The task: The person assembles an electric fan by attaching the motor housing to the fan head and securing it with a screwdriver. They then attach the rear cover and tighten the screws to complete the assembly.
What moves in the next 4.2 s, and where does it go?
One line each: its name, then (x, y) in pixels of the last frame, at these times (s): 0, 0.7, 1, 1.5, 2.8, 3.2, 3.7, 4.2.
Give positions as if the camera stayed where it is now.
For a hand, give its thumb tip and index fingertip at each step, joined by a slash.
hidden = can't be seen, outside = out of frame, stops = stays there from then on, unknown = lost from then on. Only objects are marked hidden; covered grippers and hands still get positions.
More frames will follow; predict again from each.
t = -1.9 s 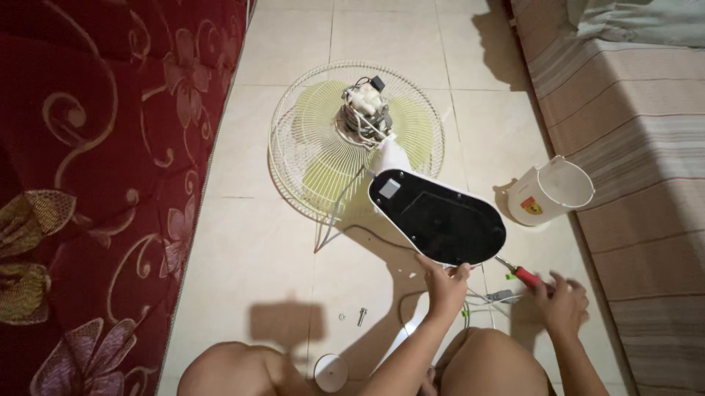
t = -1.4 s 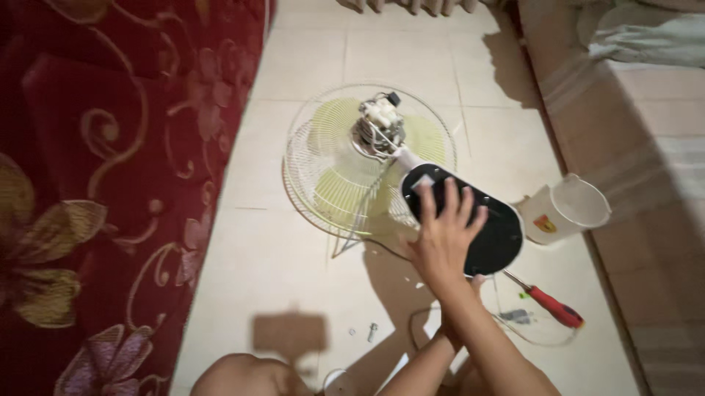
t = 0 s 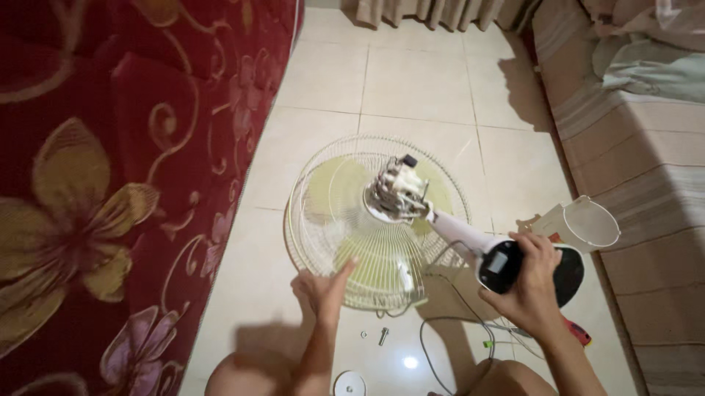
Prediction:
electric fan with green blades: (399, 220) (382, 254) (384, 260) (391, 258) (403, 248) (394, 249) (317, 305) (317, 305)
white plastic motor cover: (579, 227) (579, 227) (579, 227) (579, 227) (581, 242) (607, 182) (461, 218) (446, 240)
left hand: (352, 262)/(329, 266) (346, 274)/(284, 265) (398, 248)/(359, 193) (397, 241)/(366, 199) (371, 258)/(327, 211) (373, 265)/(332, 213) (413, 303)/(362, 190) (412, 308)/(410, 185)
right hand: (485, 290)/(516, 236) (496, 286)/(518, 227) (488, 297)/(515, 247) (470, 318)/(491, 288) (580, 257)/(573, 259) (637, 219)/(645, 214) (487, 233)/(478, 218) (448, 202)/(430, 193)

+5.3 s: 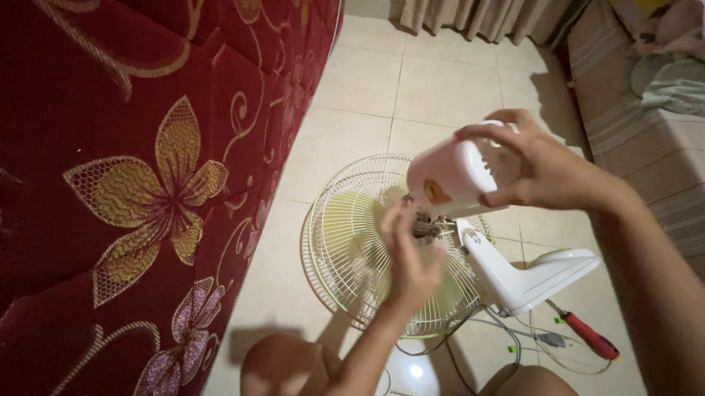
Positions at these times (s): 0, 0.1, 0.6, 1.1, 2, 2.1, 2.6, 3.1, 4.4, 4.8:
electric fan with green blades: (424, 247) (419, 249) (398, 242) (360, 224) (317, 202) (319, 200) (330, 201) (348, 206) (501, 233) (507, 232)
white plastic motor cover: (460, 174) (454, 184) (423, 204) (522, 212) (446, 199) (436, 196) (425, 211) (419, 206) (415, 214) (407, 213)
left hand: (442, 240)/(412, 201) (410, 237)/(381, 204) (408, 252)/(374, 202) (415, 274)/(376, 223) (413, 255)/(365, 195) (410, 255)/(362, 195) (411, 259)/(369, 198) (423, 266)/(383, 203) (407, 254)/(378, 186) (403, 253)/(366, 184)
right hand: (482, 210)/(459, 135) (485, 213)/(446, 147) (470, 226)/(415, 181) (508, 269)/(475, 210) (488, 257)/(449, 211) (491, 253)/(451, 208) (491, 259)/(451, 226) (506, 256)/(493, 177) (518, 303)/(549, 298) (513, 312)/(544, 306)

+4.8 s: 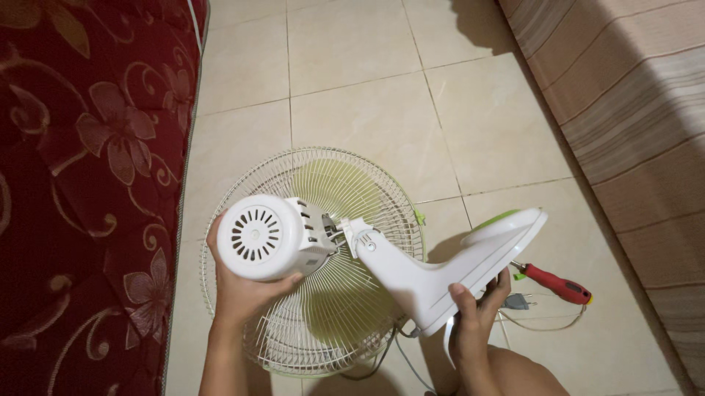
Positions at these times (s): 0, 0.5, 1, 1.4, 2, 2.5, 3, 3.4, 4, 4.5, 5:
electric fan with green blades: (339, 262) (337, 261) (344, 254) (363, 253) (364, 258) (365, 259) (359, 257) (353, 258) (352, 264) stops
white plastic motor cover: (272, 238) (266, 236) (289, 229) (310, 231) (311, 228) (317, 230) (323, 233) (305, 241) (300, 240) (306, 228) (313, 231)
left hand: (303, 274)/(227, 211) (293, 275)/(228, 212) (315, 290)/(318, 198) (319, 289)/(331, 211) (324, 278)/(320, 199) (319, 282)/(330, 206) (331, 281)/(347, 209) (315, 282)/(319, 195) (312, 285)/(314, 205) (313, 265)/(321, 186) (328, 266)/(334, 195)
right hand: (458, 287)/(498, 261) (439, 304)/(495, 281) (476, 290)/(528, 269) (478, 300)/(524, 272) (475, 314)/(516, 278) (476, 310)/(528, 294) (476, 272)/(501, 224) (480, 248)/(470, 190) (471, 263)/(412, 164) (478, 262)/(426, 176) (488, 271)/(435, 179)

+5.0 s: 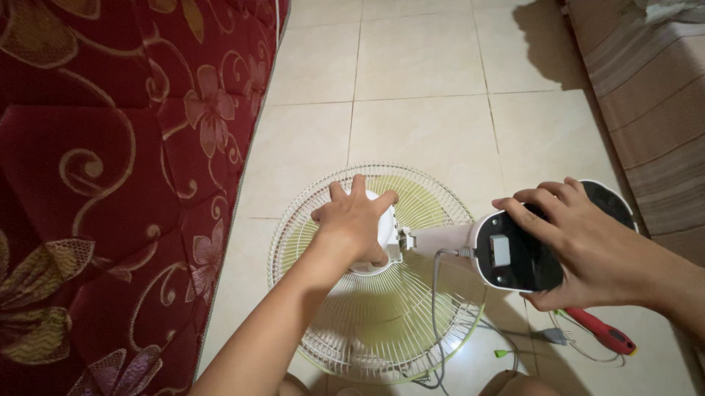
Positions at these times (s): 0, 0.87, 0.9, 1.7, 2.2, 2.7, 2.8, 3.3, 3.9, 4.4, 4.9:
electric fan with green blades: (399, 266) (396, 267) (397, 267) (392, 269) (392, 269) (394, 273) (393, 273) (395, 275) (396, 280) stops
red-handled screwdriver: (597, 328) (597, 328) (597, 328) (597, 328) (597, 328) (575, 311) (579, 312) (607, 310) (604, 359) (389, 326) (378, 327)
left hand: (377, 265)/(393, 202) (397, 254)/(394, 192) (397, 254)/(396, 194) (403, 246)/(386, 188) (401, 250)/(392, 192) (406, 256)/(391, 193) (406, 253)/(390, 192) (413, 245)/(395, 197) (483, 257)/(447, 207) (402, 345)/(391, 311) (386, 353)/(378, 318)
right hand: (534, 299)/(495, 203) (529, 284)/(500, 189) (530, 284)/(502, 190) (533, 289)/(531, 193) (567, 283)/(632, 194) (564, 310)/(569, 301) (572, 310)/(574, 303) (594, 310)/(608, 309) (655, 307)/(639, 306) (531, 292)/(521, 284) (519, 336)/(482, 314)

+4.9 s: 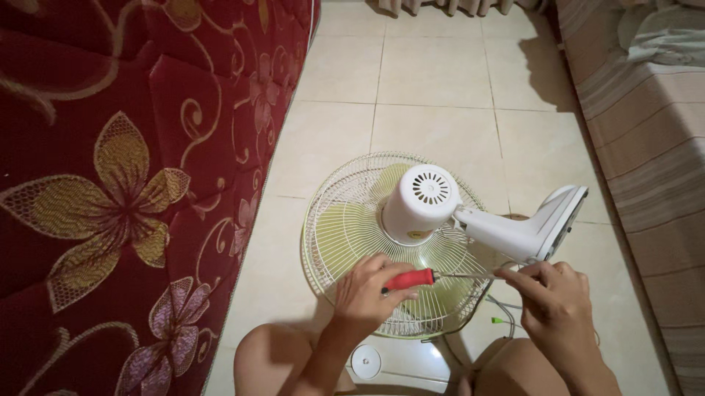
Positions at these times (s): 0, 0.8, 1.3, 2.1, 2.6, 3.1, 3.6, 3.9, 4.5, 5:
red-handled screwdriver: (410, 279) (419, 296) (434, 304) (469, 312) (569, 324) (540, 273) (496, 244) (492, 240) (481, 237) (474, 212)
left hand: (419, 296)/(412, 270) (424, 314)/(419, 288) (437, 317)/(431, 294) (472, 315)/(471, 305) (473, 233)/(460, 207) (448, 220)/(446, 184) (439, 231)/(440, 190) (444, 230)/(446, 191) (449, 233)/(447, 193) (447, 222)/(443, 185)
right hand: (526, 291)/(498, 271) (520, 306)/(494, 287) (522, 317)/(492, 301) (461, 358)/(483, 324) (568, 349)/(607, 346) (545, 285)/(579, 268) (497, 253)/(524, 233) (494, 250)/(521, 231) (477, 247)/(502, 227) (464, 216)/(482, 199)

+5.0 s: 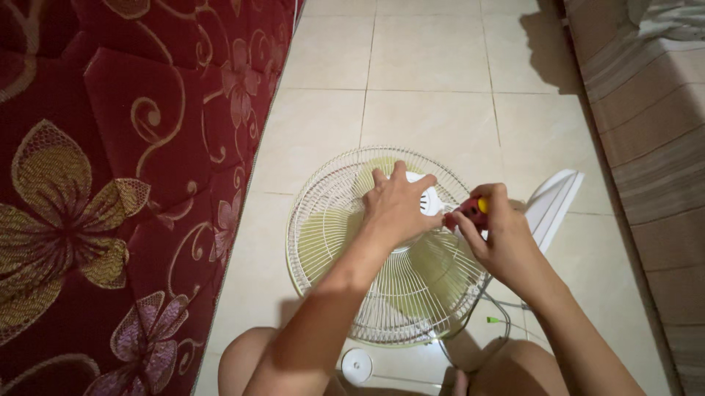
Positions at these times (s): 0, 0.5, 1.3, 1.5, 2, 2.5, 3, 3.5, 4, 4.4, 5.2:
electric fan with green blades: (408, 244) (409, 247) (415, 249) (416, 247) (422, 251) (423, 248) (419, 247) (418, 243) (416, 245) (413, 250) (424, 246)
white plastic motor cover: (414, 207) (415, 207) (395, 215) (391, 213) (398, 220) (397, 223) (407, 206) (419, 211) (429, 218) (422, 220) (439, 213)
red-handled screwdriver: (467, 212) (543, 218) (641, 279) (623, 276) (627, 174) (534, 170) (665, 252) (583, 276) (479, 214) (452, 201) (465, 196)
left hand: (440, 221)/(435, 180) (440, 229)/(435, 188) (407, 248)/(419, 189) (401, 252)/(409, 182) (409, 261)/(420, 207) (417, 248)/(423, 212) (441, 209)/(425, 184) (450, 175)/(396, 172) (454, 170)/(422, 181) (410, 182)/(405, 196) (415, 234)/(435, 187)
right hand: (457, 217)/(476, 197) (550, 210)/(589, 192) (647, 239)/(651, 234) (614, 242)/(625, 231) (640, 174)/(659, 151) (511, 179)/(530, 148) (627, 258)/(661, 231) (550, 283)/(569, 257) (443, 227)/(458, 184) (433, 236)/(425, 167) (468, 235)/(418, 184)

